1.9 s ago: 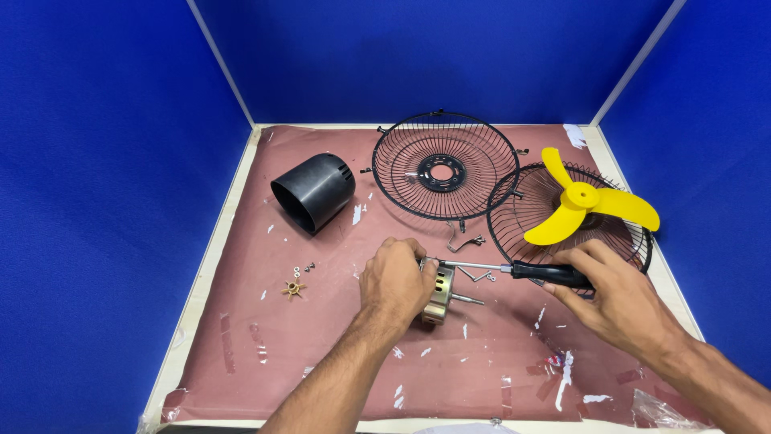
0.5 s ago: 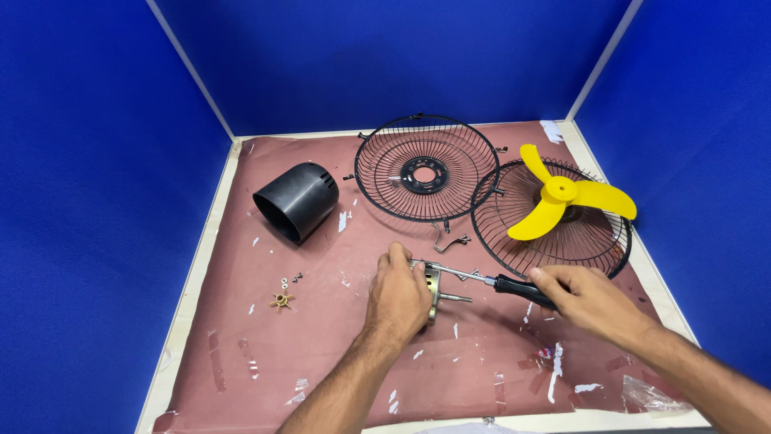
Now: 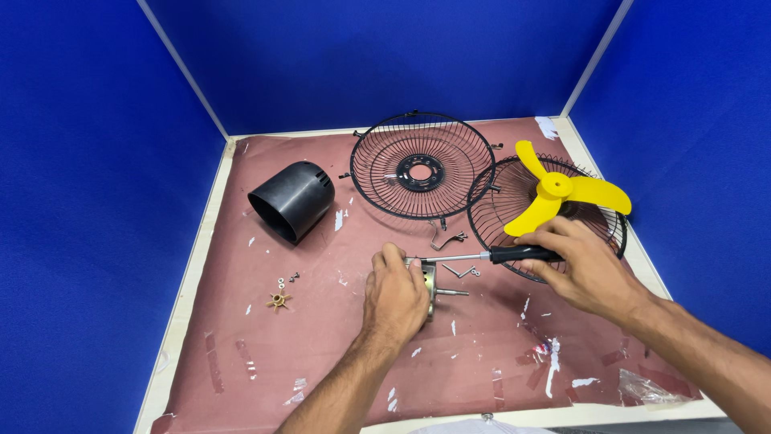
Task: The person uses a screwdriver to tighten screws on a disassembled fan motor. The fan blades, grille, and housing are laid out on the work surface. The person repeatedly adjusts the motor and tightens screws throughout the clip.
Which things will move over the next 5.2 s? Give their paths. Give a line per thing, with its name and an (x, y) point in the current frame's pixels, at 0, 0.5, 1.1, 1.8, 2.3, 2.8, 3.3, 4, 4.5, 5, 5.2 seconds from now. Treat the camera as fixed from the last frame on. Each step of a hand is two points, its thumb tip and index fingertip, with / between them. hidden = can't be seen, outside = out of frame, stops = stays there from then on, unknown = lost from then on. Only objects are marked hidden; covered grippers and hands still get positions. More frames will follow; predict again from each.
metal fan motor: (423, 291) (421, 290) (421, 273) (409, 272) (412, 268) (410, 268) (419, 271) (432, 267) (438, 268) stops
black-handled screwdriver: (500, 254) (501, 267) (477, 210) (407, 205) (428, 203) (432, 206) (454, 217) (465, 208) (484, 211) (486, 226) (489, 228)
left hand: (417, 263)/(402, 257) (437, 272)/(405, 256) (428, 269)/(399, 244) (409, 261)/(394, 247) (413, 256)/(390, 242) (415, 254)/(392, 244) (426, 264)/(393, 248) (445, 254)/(395, 244) (452, 261)/(413, 244) (444, 260)/(404, 241) (447, 267)/(411, 246)
right hand: (522, 268)/(522, 244) (516, 283)/(531, 267) (502, 218)/(507, 177) (417, 207)/(396, 175) (460, 198)/(434, 178) (466, 202)/(438, 189) (490, 221)/(471, 201) (491, 211)/(476, 193) (504, 218)/(485, 200) (486, 234)/(504, 229) (487, 236)/(500, 235)

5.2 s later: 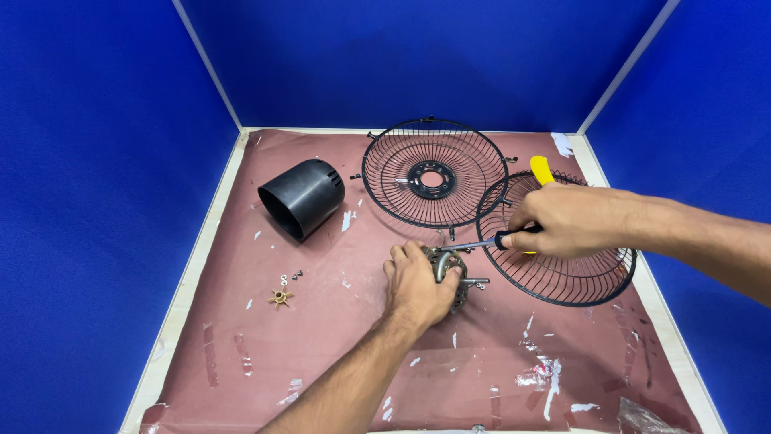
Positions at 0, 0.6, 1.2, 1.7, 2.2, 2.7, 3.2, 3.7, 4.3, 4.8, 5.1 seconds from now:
metal fan motor: (445, 278) (445, 279) (442, 281) (445, 282) (446, 284) (449, 285) (446, 289) (437, 297) (400, 298) (393, 300) (391, 299)
black-handled screwdriver: (504, 240) (520, 247) (509, 246) (515, 245) (515, 258) (523, 261) (531, 281) (568, 285) (545, 314) (477, 285) (459, 282)
long metal screw: (457, 283) (457, 283) (457, 283) (457, 283) (457, 283) (457, 283) (457, 283) (457, 283) (457, 283) (457, 283) (442, 288)
left hand: (456, 275)/(420, 251) (457, 278)/(422, 253) (458, 278)/(417, 248) (463, 274)/(421, 249) (462, 279)/(423, 258) (465, 285)/(428, 258) (463, 282)/(425, 256) (452, 292)/(415, 255) (397, 284)/(387, 272) (389, 301)/(367, 274) (395, 315)/(370, 267)
right hand: (502, 247)/(514, 247) (517, 240)/(523, 264) (522, 263)/(529, 246) (521, 258)/(532, 246) (516, 257)/(536, 264) (516, 259)/(533, 274) (521, 264)/(527, 295) (560, 263)/(561, 291) (506, 303)/(530, 316) (458, 297)/(465, 292) (448, 289)/(452, 286)

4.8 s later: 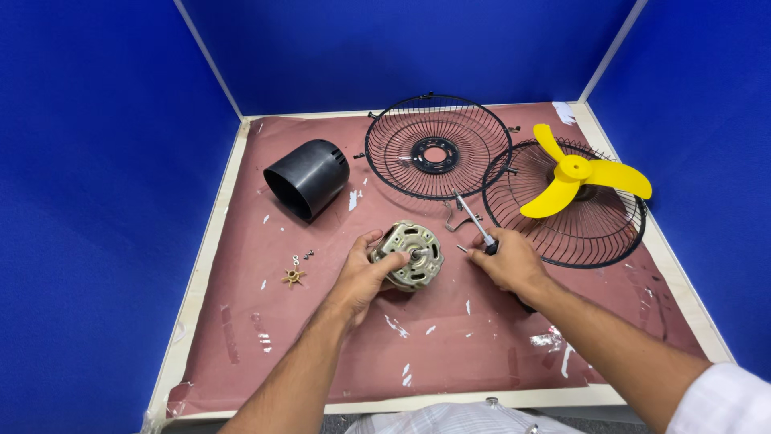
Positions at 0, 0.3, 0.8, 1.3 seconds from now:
black-handled screwdriver: (490, 244) (472, 241) (483, 220) (445, 206)
long metal screw: (463, 250) (456, 248) (452, 216) hidden
left hand: (405, 257)/(382, 233) (411, 270)/(385, 226) (406, 253)/(389, 219) (405, 260)/(399, 223)
right hand: (471, 255)/(478, 251) (462, 248)/(465, 245) (450, 223)/(448, 216) (417, 221)/(416, 220)

